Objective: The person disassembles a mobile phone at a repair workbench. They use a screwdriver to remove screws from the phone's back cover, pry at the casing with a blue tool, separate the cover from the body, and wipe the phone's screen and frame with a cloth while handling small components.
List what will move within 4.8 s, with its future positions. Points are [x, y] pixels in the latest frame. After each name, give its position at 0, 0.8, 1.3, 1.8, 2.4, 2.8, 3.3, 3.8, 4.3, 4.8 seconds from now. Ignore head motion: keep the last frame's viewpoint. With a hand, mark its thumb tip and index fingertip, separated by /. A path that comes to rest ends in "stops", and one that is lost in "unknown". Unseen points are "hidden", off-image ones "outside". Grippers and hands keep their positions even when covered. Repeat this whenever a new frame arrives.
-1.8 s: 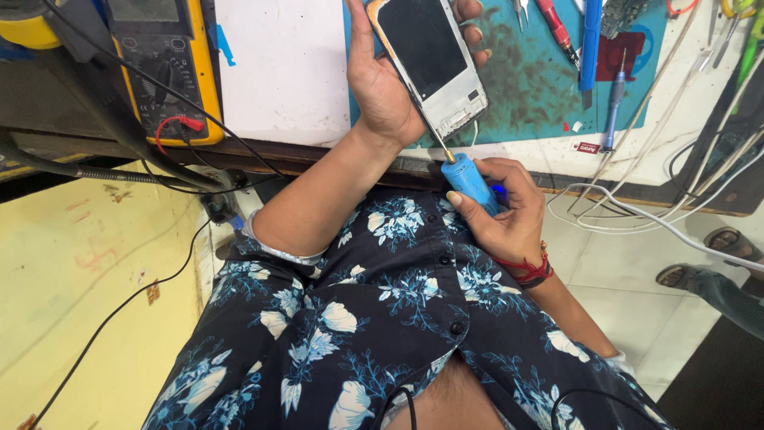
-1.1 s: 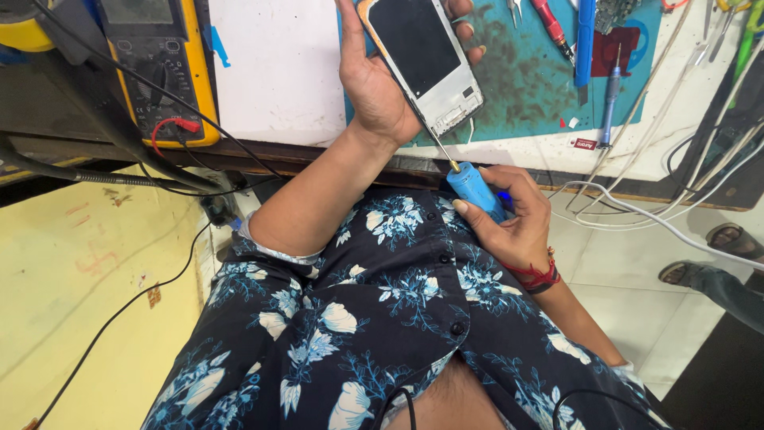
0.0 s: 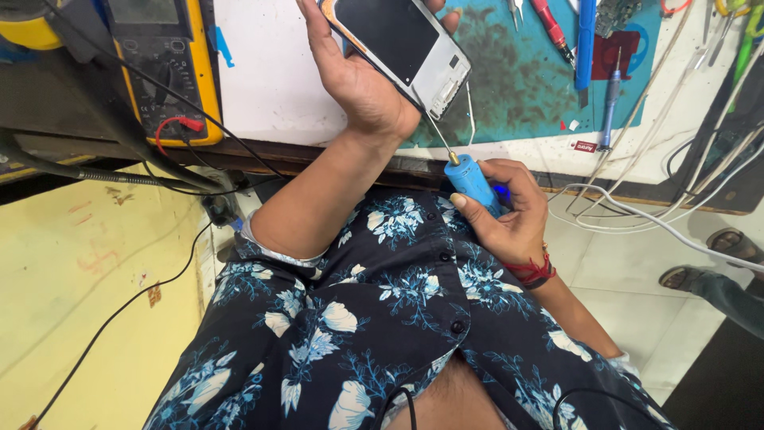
opened smartphone frame: [396, 39] [380, 35] [389, 22] [385, 24] [381, 36] [385, 42] stops
light blue electric rotary tool: [472, 184] [485, 180] [486, 177] [481, 181] [498, 167] [504, 168] [499, 172] [492, 175] [490, 177] [487, 181]
left hand: [301, 5]/outside outside outside outside outside outside outside outside outside outside
right hand: [457, 197]/[479, 166] [468, 190]/[500, 162] [469, 189]/[499, 159] [464, 193]/[495, 163] [478, 178]/[512, 151] [483, 174]/[518, 150] [482, 179]/[515, 154] [475, 184]/[506, 157] [472, 187]/[503, 160] [470, 191]/[501, 163]

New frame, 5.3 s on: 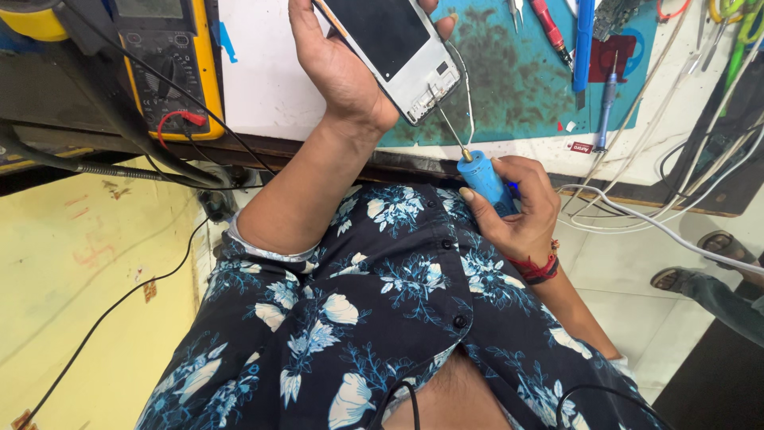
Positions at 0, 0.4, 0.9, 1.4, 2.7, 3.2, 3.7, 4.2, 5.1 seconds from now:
opened smartphone frame: [387, 41] [386, 39] [384, 36] [379, 31] [396, 35] [376, 25] [383, 30] [389, 35] [399, 33]
light blue electric rotary tool: [483, 180] [482, 182] [478, 184] [470, 179] [448, 162] [454, 167] [450, 167] [449, 164] [440, 160]
left hand: outside outside outside outside [307, 18]/outside [284, 14]/outside [290, 18]/outside [300, 21]/outside [318, 28]/outside
right hand: [467, 192]/[498, 164] [465, 193]/[495, 166] [461, 197]/[489, 166] [452, 193]/[478, 159] [434, 179]/[454, 142] [439, 184]/[459, 148] [436, 183]/[455, 147] [435, 181]/[453, 144] [426, 181]/[446, 141]

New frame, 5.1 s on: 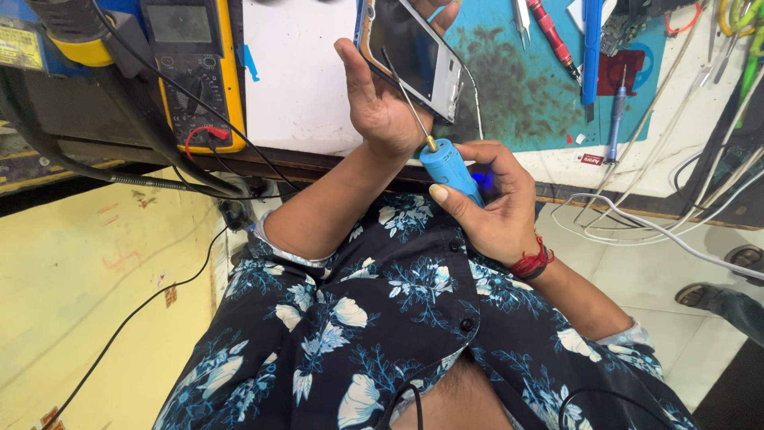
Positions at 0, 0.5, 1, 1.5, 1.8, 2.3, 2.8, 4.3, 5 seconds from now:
opened smartphone frame: [411, 51] [414, 47] [417, 47] [423, 50] [425, 51] [430, 52] [413, 61] [485, 94] [470, 92]
light blue electric rotary tool: [450, 171] [449, 170] [447, 173] [445, 176] [446, 175] [447, 174] [588, 115] [677, 121] [677, 121]
thin dark blue pry tool: [591, 51] [591, 51] [591, 51] [591, 51] [591, 51] [591, 51] [591, 51] [579, 115] [476, 79]
left hand: [334, 48]/[402, 1] [347, 56]/outside [362, 68]/outside [369, 76]/outside [370, 77]/outside [368, 75]/outside [324, 43]/outside [445, 123]/[414, 61] [435, 130]/[423, 67]
right hand: [437, 191]/[456, 153] [436, 192]/[453, 151] [435, 196]/[451, 154] [434, 199]/[449, 157] [436, 198]/[450, 156] [437, 198]/[450, 156] [558, 129]/[605, 112] [586, 109]/[598, 87] [452, 66]/[454, 56]

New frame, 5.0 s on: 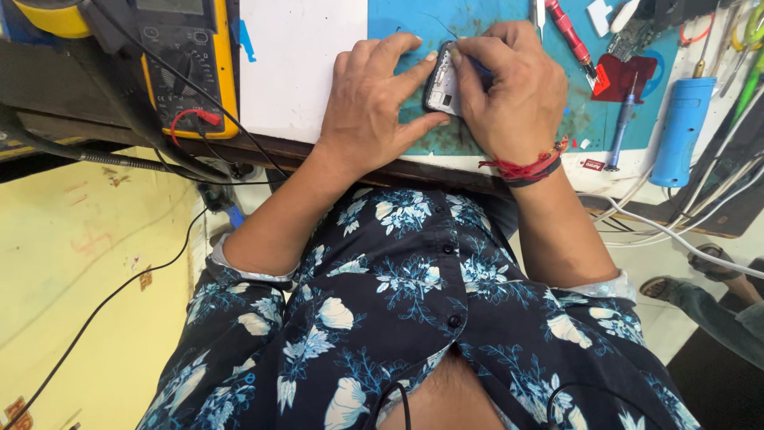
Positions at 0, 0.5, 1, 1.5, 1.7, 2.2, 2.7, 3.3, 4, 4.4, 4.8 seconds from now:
opened smartphone frame: [477, 87] [474, 88] [474, 87] [475, 86] [478, 86] [475, 86] [477, 86] [492, 81] [478, 82] [453, 79] [452, 79]
thin dark blue pry tool: [487, 74] [484, 71] [484, 69] [482, 69] [510, 84] [554, 107] [556, 109] [558, 108] [569, 97] [567, 104] [572, 84]
right hand: [462, 58]/[466, 47] [460, 56]/[464, 49] [465, 56]/[466, 49] [464, 55]/[466, 50] [461, 62]/[462, 57] [458, 59]/[460, 56] [452, 77]/[455, 73] [444, 104]/[444, 96] [469, 56]/[469, 50] [470, 58]/[468, 51] [474, 69]/[463, 52]

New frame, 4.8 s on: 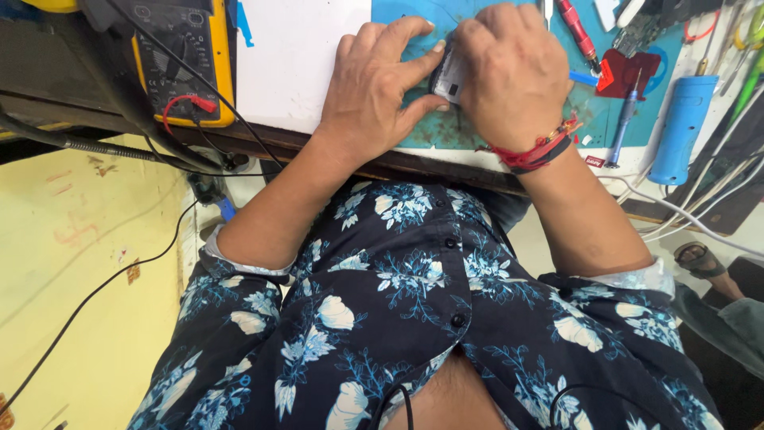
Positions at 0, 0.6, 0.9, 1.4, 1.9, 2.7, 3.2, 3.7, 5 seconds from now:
opened smartphone frame: [454, 72] [494, 68] [493, 77] [493, 76] [481, 72] [503, 71] [500, 74] [497, 76] [494, 74]
thin dark blue pry tool: [578, 79] [565, 72] [515, 84] [504, 80] [489, 55] [568, 99] [529, 78] [505, 89] [615, 90]
left hand: [440, 109]/[440, 50] [438, 106]/[441, 49] [442, 107]/[437, 53] [421, 76]/[406, 60] [448, 112]/[443, 28] [438, 106]/[445, 31] [442, 96]/[440, 39] [443, 94]/[416, 65] [451, 109]/[443, 29]
right hand: [477, 61]/[466, 43] [449, 99]/[445, 91] [483, 82]/[483, 70] [478, 71]/[480, 63] [475, 45]/[475, 42] [460, 94]/[452, 81] [496, 74]/[501, 68] [478, 79]/[483, 66] [513, 66]/[503, 56]

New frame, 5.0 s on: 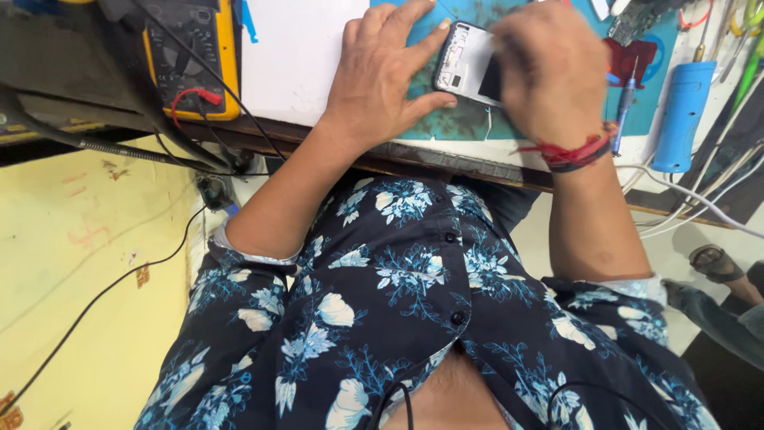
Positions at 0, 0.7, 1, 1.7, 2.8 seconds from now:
opened smartphone frame: [492, 69] [478, 79] [479, 80] [463, 82] [459, 83]
thin dark blue pry tool: [611, 79] [519, 111] [498, 97] [577, 72] [573, 61]
left hand: [451, 105]/[441, 26] [458, 75]/[451, 52] [438, 76]/[422, 88] [452, 171]/[443, 52] [445, 170]/[427, 31]
right hand: [510, 60]/[500, 50] [491, 100]/[500, 94] [484, 94]/[492, 81] [483, 33]/[481, 28] [481, 53]/[463, 45]

